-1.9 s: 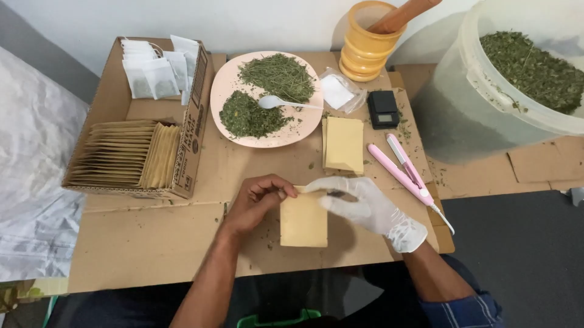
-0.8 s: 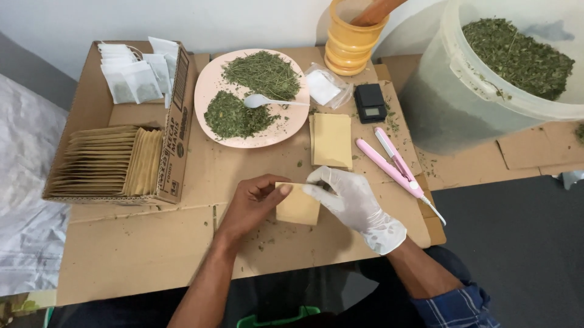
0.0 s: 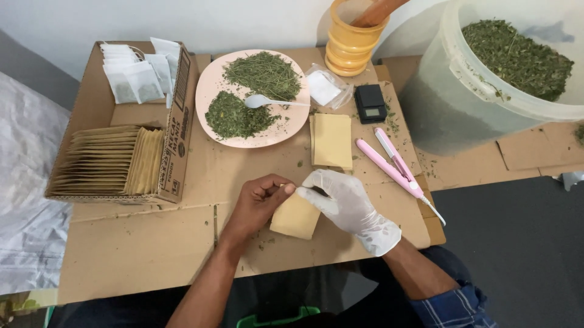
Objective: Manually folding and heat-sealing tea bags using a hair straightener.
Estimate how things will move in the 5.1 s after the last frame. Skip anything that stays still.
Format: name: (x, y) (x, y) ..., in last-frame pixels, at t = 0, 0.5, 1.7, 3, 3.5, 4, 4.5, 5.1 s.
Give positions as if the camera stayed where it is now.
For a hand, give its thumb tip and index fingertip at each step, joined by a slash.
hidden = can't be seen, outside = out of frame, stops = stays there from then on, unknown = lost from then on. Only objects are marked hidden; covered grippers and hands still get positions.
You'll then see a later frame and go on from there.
brown kraft paper pouch: (297, 214) (293, 207) (289, 207) (294, 188) (300, 194) (292, 174) (278, 166) (276, 166)
pink hair straightener: (393, 167) (393, 167) (393, 167) (393, 167) (393, 167) (393, 167) (387, 165) (298, 174)
left hand: (291, 187)/(296, 188) (280, 176)/(283, 189) (281, 181)/(289, 181) (296, 189)/(297, 169) (301, 198)/(302, 175) (292, 184)/(286, 162) (276, 173)/(265, 148) (271, 177)/(269, 155)
right hand: (300, 193)/(301, 187) (302, 183)/(302, 182) (303, 191)/(303, 187) (301, 196)/(308, 154) (308, 174)/(310, 162) (378, 133)/(389, 114) (385, 177)/(403, 159) (321, 181)/(337, 123)

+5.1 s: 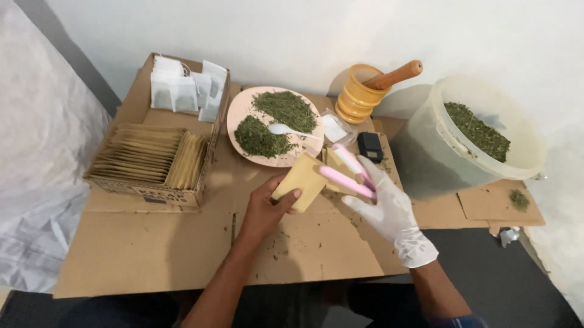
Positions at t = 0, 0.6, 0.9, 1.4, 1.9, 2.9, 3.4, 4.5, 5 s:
brown kraft paper pouch: (302, 182) (308, 186) (308, 186) (310, 188) (311, 199) (304, 213) (304, 212) (302, 213) (308, 196)
pink hair straightener: (357, 178) (352, 171) (359, 171) (359, 173) (353, 178) (341, 188) (339, 187) (338, 188) (352, 175)
left hand: (299, 190)/(294, 173) (306, 193)/(302, 178) (304, 195)/(302, 181) (306, 197)/(304, 182) (306, 195)/(301, 173) (306, 194)/(308, 179) (305, 193)/(307, 179) (305, 194)/(305, 179) (309, 199)/(308, 182)
right hand: (339, 199)/(357, 154) (330, 190)/(339, 164) (333, 188)/(341, 165) (333, 188)/(339, 168) (329, 195)/(332, 177) (321, 203)/(319, 188) (320, 202)/(320, 186) (318, 204)/(318, 187) (330, 190)/(332, 175)

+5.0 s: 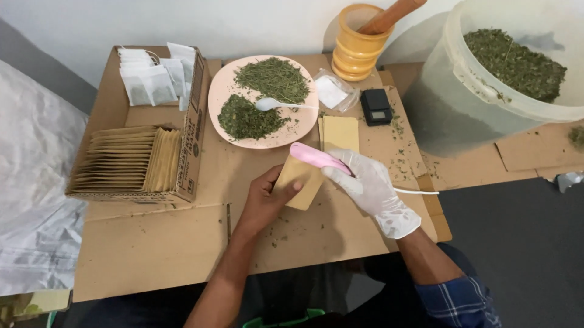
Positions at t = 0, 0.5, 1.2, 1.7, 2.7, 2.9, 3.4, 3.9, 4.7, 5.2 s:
brown kraft paper pouch: (300, 179) (302, 181) (306, 180) (306, 179) (306, 179) (306, 181) (305, 179) (305, 179) (305, 177) (306, 165)
pink hair straightener: (327, 161) (329, 162) (330, 163) (332, 164) (332, 165) (331, 163) (330, 161) (330, 159) (330, 156) (331, 149)
left hand: (301, 184)/(300, 164) (301, 179)/(304, 169) (286, 170)/(301, 167) (287, 172)/(299, 168) (285, 172)/(299, 170) (284, 172)/(298, 169) (284, 171)/(298, 167) (286, 169)/(298, 165) (285, 168)/(299, 163) (287, 159)/(301, 153)
right hand: (324, 171)/(326, 151) (325, 171)/(325, 157) (333, 167)/(327, 162) (337, 167)/(328, 168) (335, 168)/(325, 167) (334, 166)/(327, 163) (332, 166)/(327, 157) (324, 166)/(328, 152) (325, 164)/(332, 146) (323, 157)/(330, 138)

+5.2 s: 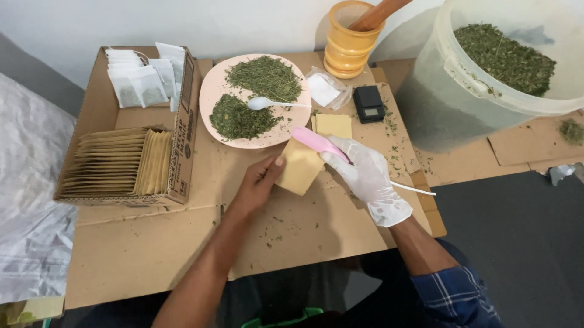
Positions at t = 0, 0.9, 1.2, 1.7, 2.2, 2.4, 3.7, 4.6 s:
brown kraft paper pouch: (300, 164) (300, 156) (298, 156) (299, 158) (299, 155) (300, 152) (296, 150) (284, 131)
pink hair straightener: (325, 147) (324, 140) (322, 139) (324, 140) (337, 139) (371, 128) (390, 158) (391, 165)
left hand: (281, 158)/(295, 152) (282, 151)/(298, 146) (281, 151)/(294, 143) (282, 151)/(296, 145) (279, 149)/(291, 143) (278, 146)/(291, 140) (276, 147)/(288, 141) (258, 142)/(272, 133)
right hand: (316, 155)/(324, 136) (321, 149)/(327, 132) (322, 148)/(327, 131) (323, 150)/(328, 134) (333, 150)/(343, 126) (360, 140)/(374, 117) (377, 169)/(396, 151) (306, 141)/(308, 131)

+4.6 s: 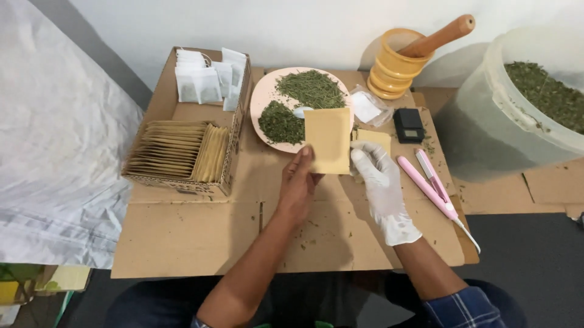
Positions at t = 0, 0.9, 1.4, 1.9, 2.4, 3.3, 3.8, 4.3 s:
brown kraft paper pouch: (328, 141) (309, 166) (209, 79) (188, 103) (192, 117) (192, 119) hidden hidden
left hand: (307, 149)/(317, 141) (300, 164)/(304, 161) (170, 74)/(184, 68) (159, 92)/(161, 93) (168, 111)/(171, 105) (189, 82)/(185, 85) (221, 92)/(192, 84) (197, 92)/(191, 80)
right hand: (354, 153)/(355, 144) (322, 167)/(324, 163) (332, 155)/(330, 139) (338, 178)/(335, 170) (328, 187)/(327, 180) (317, 177)/(309, 168) (315, 171)/(311, 168) (315, 172)/(311, 168)

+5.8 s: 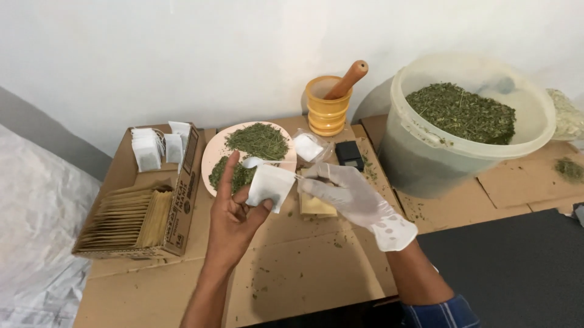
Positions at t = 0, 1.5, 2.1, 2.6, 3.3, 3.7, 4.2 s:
pink hair straightener: (371, 207) (371, 207) (371, 207) (371, 207) (371, 205) (357, 203) (326, 223)
white tea bag with string: (271, 188) (294, 225) (288, 218) (281, 210) (275, 205) (265, 207) (292, 222)
left hand: (271, 206)/(232, 158) (270, 216)/(267, 179) (275, 211)/(280, 203) (247, 201)/(265, 207) (251, 192)/(264, 198) (244, 191)/(258, 199) (271, 207)/(279, 218)
right hand: (302, 183)/(301, 190) (313, 219)/(303, 207) (283, 205)/(282, 207) (283, 203)/(283, 199) (359, 223)/(380, 199) (352, 217)/(360, 193) (316, 240)/(322, 208)

